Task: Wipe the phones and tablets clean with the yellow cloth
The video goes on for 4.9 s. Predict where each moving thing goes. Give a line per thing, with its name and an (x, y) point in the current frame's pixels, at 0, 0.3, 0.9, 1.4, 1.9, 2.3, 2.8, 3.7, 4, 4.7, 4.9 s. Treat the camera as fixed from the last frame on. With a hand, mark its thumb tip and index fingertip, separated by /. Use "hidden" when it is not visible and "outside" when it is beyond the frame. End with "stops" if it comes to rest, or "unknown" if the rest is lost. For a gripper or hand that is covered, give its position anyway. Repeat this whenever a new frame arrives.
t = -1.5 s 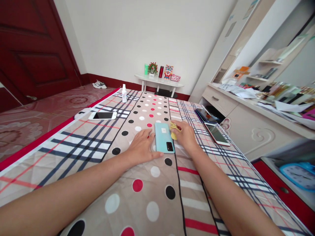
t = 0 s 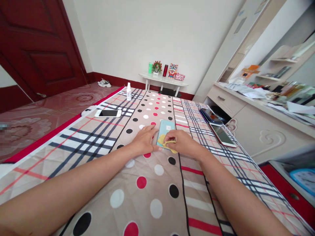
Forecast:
yellow cloth: (167, 142) (172, 144) (170, 140) (159, 143) (166, 142) (172, 121) (157, 139) (164, 131) (178, 125) (176, 127) (175, 128)
left hand: (161, 150)/(159, 130) (161, 149)/(159, 130) (161, 149)/(159, 131) (155, 147)/(160, 130) (163, 148)/(161, 130) (163, 149)/(161, 131) (160, 148)/(157, 127) (161, 147)/(157, 127) (165, 149)/(167, 136) (165, 146)/(167, 135) (164, 142)/(166, 131)
right hand: (168, 144)/(164, 144) (172, 143)/(170, 143) (171, 141)/(169, 141) (163, 146)/(160, 146) (169, 143)/(167, 143) (173, 120)/(172, 120) (160, 139)/(156, 139) (166, 133)/(162, 132) (179, 126)/(177, 125) (174, 127)/(173, 126) (174, 127)/(173, 127)

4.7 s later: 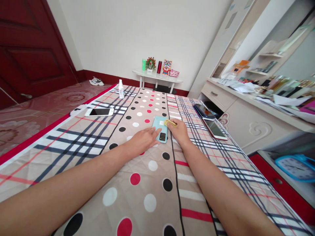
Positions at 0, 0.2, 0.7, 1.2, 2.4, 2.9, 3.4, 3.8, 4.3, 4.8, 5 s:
light blue smartphone: (159, 129) (158, 127) (156, 117) (161, 124) (161, 123) (157, 120) (150, 118) (155, 130) (156, 129) stops
yellow cloth: (169, 123) (169, 124) (156, 123) (173, 115) (172, 109) (166, 122) (162, 130) (172, 127) (176, 123) (169, 128) (180, 111)
left hand: (159, 142)/(161, 131) (158, 138)/(160, 127) (150, 131)/(149, 124) (152, 136)/(157, 128) (154, 130)/(146, 137) (151, 128)/(144, 135) (146, 123)/(146, 128) (149, 134)/(142, 108) (149, 138)/(146, 123) (151, 135)/(140, 128) (152, 136)/(141, 128)
right hand: (168, 123)/(167, 122) (168, 123)/(167, 123) (158, 126)/(153, 121) (176, 119)/(171, 114) (172, 107)/(165, 104) unknown

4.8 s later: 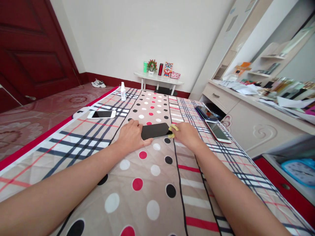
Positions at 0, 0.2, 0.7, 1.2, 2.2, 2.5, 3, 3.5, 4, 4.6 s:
light blue smartphone: (156, 130) (156, 130) (161, 137) (160, 138) (161, 137) (162, 136) (165, 134) (160, 134) (207, 113) (217, 126)
yellow cloth: (172, 131) (183, 114) (172, 127) (168, 128) (171, 127) (156, 137) (179, 123) stops
left hand: (153, 138)/(142, 130) (155, 139)/(144, 131) (159, 155)/(158, 129) (161, 154)/(157, 122) (161, 154)/(159, 124) (160, 152)/(158, 122) (159, 149)/(158, 125) (154, 142)/(154, 123) (153, 134)/(152, 119) (153, 135)/(155, 128)
right hand: (174, 128)/(175, 132) (184, 114)/(181, 115) (175, 130)/(168, 128) (170, 131)/(164, 130) (175, 130)/(169, 127) (161, 139)/(152, 136) (184, 127)/(181, 120) (165, 150)/(159, 130) (201, 122)/(212, 114) (209, 130)/(222, 130)

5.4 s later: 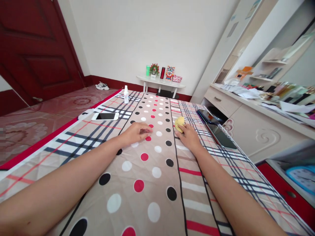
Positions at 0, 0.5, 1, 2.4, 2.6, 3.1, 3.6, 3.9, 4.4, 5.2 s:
yellow cloth: (180, 123) (180, 123) (180, 123) (180, 126) (182, 124) (164, 138) (167, 135) (165, 124) (165, 128) (176, 132)
white smartphone: (106, 116) (107, 116) (119, 115) (173, 148) (169, 142) (163, 133) (164, 135) stops
left hand: (148, 133)/(151, 131) (107, 119)/(108, 112) (123, 118)/(119, 111) (173, 169)/(180, 146) (169, 155)/(175, 143) (159, 144)/(158, 120) (160, 142)/(159, 119) (159, 143)/(157, 116) stops
right hand: (176, 132)/(177, 127) (178, 131)/(178, 127) (178, 131)/(178, 127) (183, 129)/(182, 129) (184, 127)/(184, 128) (168, 140)/(163, 137) (168, 136)/(163, 135) (171, 128)/(166, 125) (169, 130)/(164, 127) (178, 134)/(176, 134)

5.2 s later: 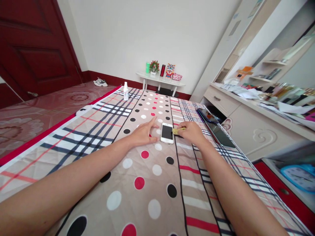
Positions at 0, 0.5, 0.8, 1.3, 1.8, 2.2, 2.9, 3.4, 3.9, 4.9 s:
yellow cloth: (177, 130) (173, 127) (169, 123) (169, 124) (177, 127) (177, 125) (176, 126) (171, 122) (174, 124) (175, 123)
left hand: (158, 140)/(158, 115) (163, 140)/(160, 116) (163, 140)/(159, 116) (162, 139)/(158, 115) (162, 139)/(160, 116) (169, 145)/(169, 123) (167, 145)/(168, 123) (165, 141)/(164, 135) (162, 138)/(166, 136) (163, 136)/(162, 139)
right hand: (179, 132)/(177, 132) (175, 129)/(175, 129) (171, 123)/(168, 122) (172, 126)/(167, 124) (177, 129)/(176, 129) (178, 126)/(176, 126) (176, 125)/(177, 125) (173, 125)/(171, 124) (175, 126)/(170, 124) (175, 124)/(173, 120)

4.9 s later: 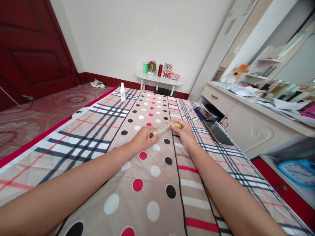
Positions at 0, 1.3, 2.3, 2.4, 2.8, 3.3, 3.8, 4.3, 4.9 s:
yellow cloth: (172, 123) (173, 118) (158, 127) (162, 126) (178, 129) (174, 119) (175, 125) (170, 126) (164, 146)
white smartphone: (162, 128) (159, 126) (160, 134) (162, 134) (166, 135) (163, 130) (162, 126) (166, 139) (164, 137)
left hand: (160, 136)/(160, 140) (157, 126)/(154, 135) (158, 133)/(158, 132) (157, 133)/(157, 132) (155, 132)/(155, 132) (155, 133)/(153, 130) (156, 133)/(151, 132) (163, 153)/(163, 125) (163, 153)/(164, 122)
right hand: (172, 124)/(171, 120) (171, 117)/(169, 115) (163, 128)/(158, 126) (165, 128)/(161, 127) (178, 133)/(176, 132) (174, 120)/(170, 117) (173, 123)/(172, 126) (170, 128)/(167, 128) (166, 150)/(162, 151)

